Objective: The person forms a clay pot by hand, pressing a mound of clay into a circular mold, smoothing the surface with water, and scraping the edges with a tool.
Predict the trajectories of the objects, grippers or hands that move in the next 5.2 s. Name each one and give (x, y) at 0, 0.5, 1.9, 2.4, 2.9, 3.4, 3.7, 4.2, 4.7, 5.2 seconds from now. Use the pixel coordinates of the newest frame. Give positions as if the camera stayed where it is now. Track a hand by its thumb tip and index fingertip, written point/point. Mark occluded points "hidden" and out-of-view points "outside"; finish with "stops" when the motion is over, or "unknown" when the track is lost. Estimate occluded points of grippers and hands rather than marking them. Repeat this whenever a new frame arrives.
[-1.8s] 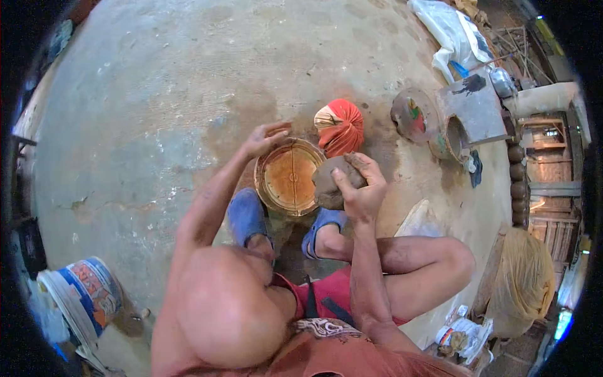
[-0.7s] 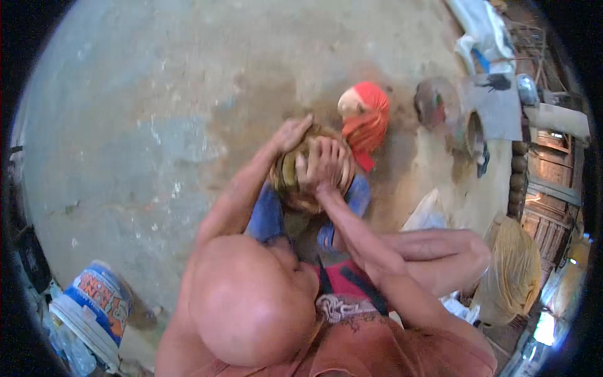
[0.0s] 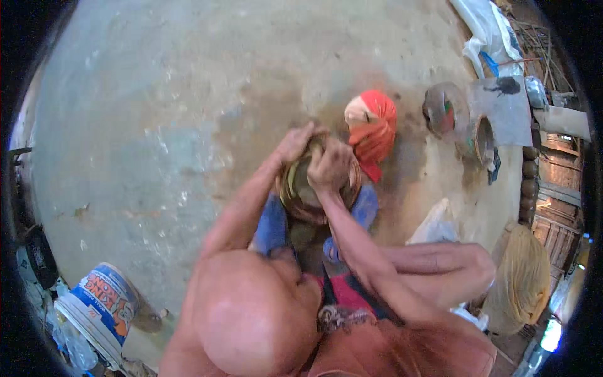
round tan pot mold: (318, 179) (314, 182) (317, 175) (317, 176) (321, 179) (333, 179) (330, 181) (327, 180) (320, 182) (322, 179)
left hand: (312, 116)/(326, 124) (306, 125)/(316, 127) (310, 128)/(312, 140) (304, 125)/(319, 130) (300, 123)/(311, 120) (313, 123)/(323, 127) (310, 127)/(319, 132) (311, 128)/(318, 133) (306, 125)/(315, 127) (307, 125)/(306, 114)
right hand: (313, 143)/(324, 133) (315, 131)/(322, 125) (317, 121)/(335, 108) (312, 130)/(322, 117) (296, 159)/(305, 139) (298, 164)/(321, 142) (314, 148)/(331, 134) (325, 141)/(349, 126) (323, 122)/(338, 117) (307, 120)/(316, 108)

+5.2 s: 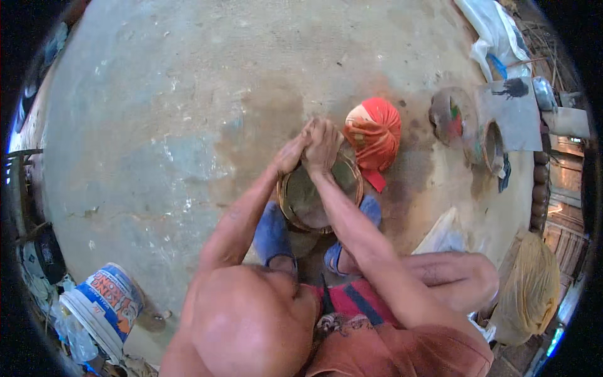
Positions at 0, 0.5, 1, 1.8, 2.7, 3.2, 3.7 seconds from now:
left hand: (308, 133)/(308, 121) (285, 124)/(302, 116) (286, 150)/(287, 140) (298, 172)/(289, 155) (326, 149)/(326, 145) (324, 155)/(325, 143) (324, 155)/(324, 143)
right hand: (307, 127)/(315, 115) (297, 151)/(306, 133) (314, 146)/(323, 133) (304, 165)/(312, 140) (325, 157)/(337, 142) (328, 164)/(346, 153) (325, 167)/(349, 162)

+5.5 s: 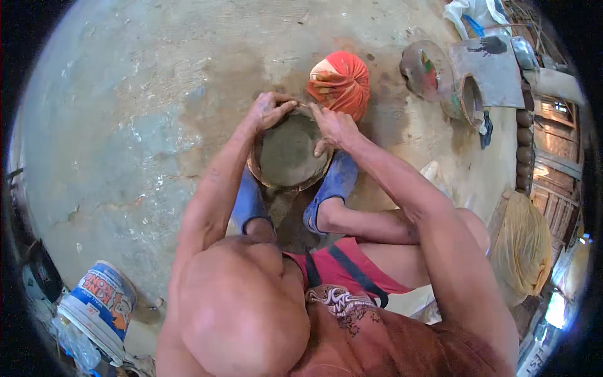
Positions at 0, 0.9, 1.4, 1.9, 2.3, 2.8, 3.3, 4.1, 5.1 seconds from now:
left hand: (295, 107)/(295, 104) (292, 103)/(292, 102) (294, 104)/(292, 102) (282, 120)/(273, 96) (259, 157)/(239, 126) (268, 187)/(246, 149) (271, 185)/(253, 153) (271, 185)/(250, 147) (270, 187)/(249, 148)
right hand: (320, 133)/(311, 102) (308, 168)/(334, 115) (301, 175)/(338, 130) (294, 175)/(338, 138) (285, 174)/(333, 137) (283, 163)/(248, 139) (256, 154)/(245, 149) (259, 140)/(247, 133) (268, 139)/(262, 113)

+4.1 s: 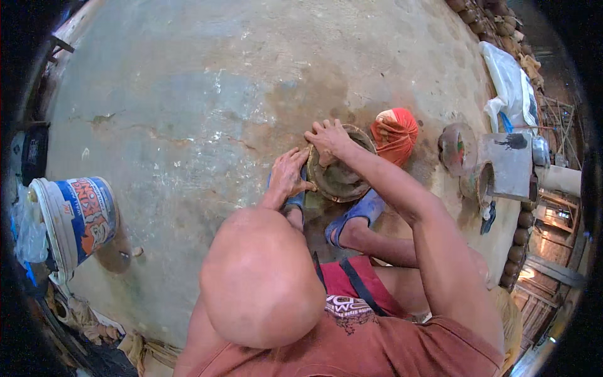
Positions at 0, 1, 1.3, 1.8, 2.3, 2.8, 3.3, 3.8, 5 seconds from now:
left hand: (312, 190)/(310, 149) (310, 191)/(309, 149) (310, 190)/(309, 150) (309, 191)/(308, 151) (309, 190)/(308, 150) (308, 191)/(308, 150) (307, 191)/(306, 150) (331, 161)/(320, 127) (332, 155)/(331, 120)
right hand: (318, 148)/(310, 137) (327, 150)/(329, 127) (327, 152)/(335, 127) (330, 149)/(344, 127) (337, 143)/(353, 126) (340, 143)/(359, 136) (348, 143)/(365, 143) (351, 147)/(367, 147) (357, 158)/(370, 157)

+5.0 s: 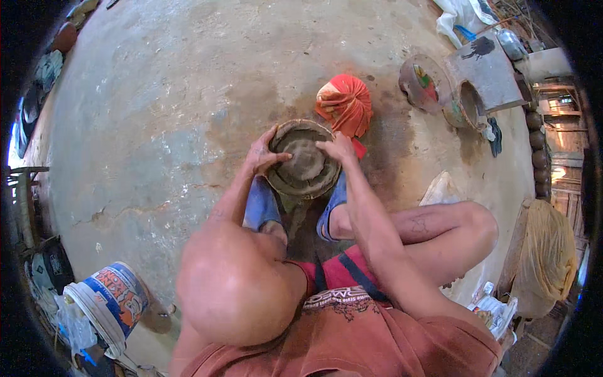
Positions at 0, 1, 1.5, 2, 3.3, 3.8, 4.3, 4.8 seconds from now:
left hand: (285, 158)/(271, 126) (288, 153)/(271, 129) (289, 152)/(271, 128) (290, 150)/(272, 126) (288, 159)/(270, 125) (288, 161)/(273, 128) (271, 149)/(268, 137) (257, 141)/(267, 141)
right hand: (315, 146)/(330, 138) (331, 178)/(328, 156) (318, 196)/(322, 192) (317, 184)/(328, 172) (304, 169)/(341, 135) (307, 160)/(336, 135) (296, 125)/(289, 137) (268, 143)/(270, 158)

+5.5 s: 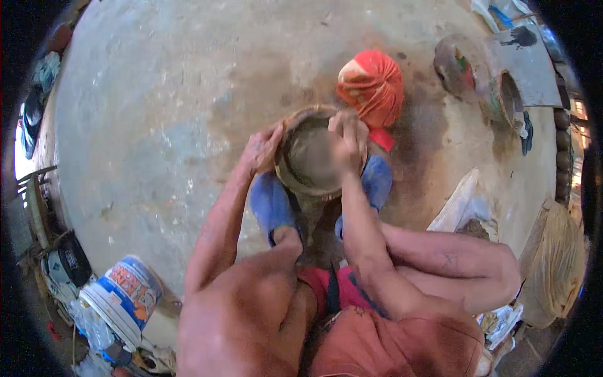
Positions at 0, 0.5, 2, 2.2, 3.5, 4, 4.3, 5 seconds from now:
left hand: (282, 128)/(280, 128) (285, 128)/(284, 124) (296, 164)/(289, 117) (294, 166)/(285, 118) (292, 172)/(293, 122) (294, 169)/(288, 116) (294, 172)/(294, 116) (284, 159)/(288, 119)
right hand: (342, 117)/(331, 133) (320, 139)/(316, 148) (307, 104)/(301, 87) (298, 100)/(301, 82) (279, 143)/(271, 109) (291, 137)/(285, 99) (297, 155)/(287, 120) (288, 137)/(299, 111)

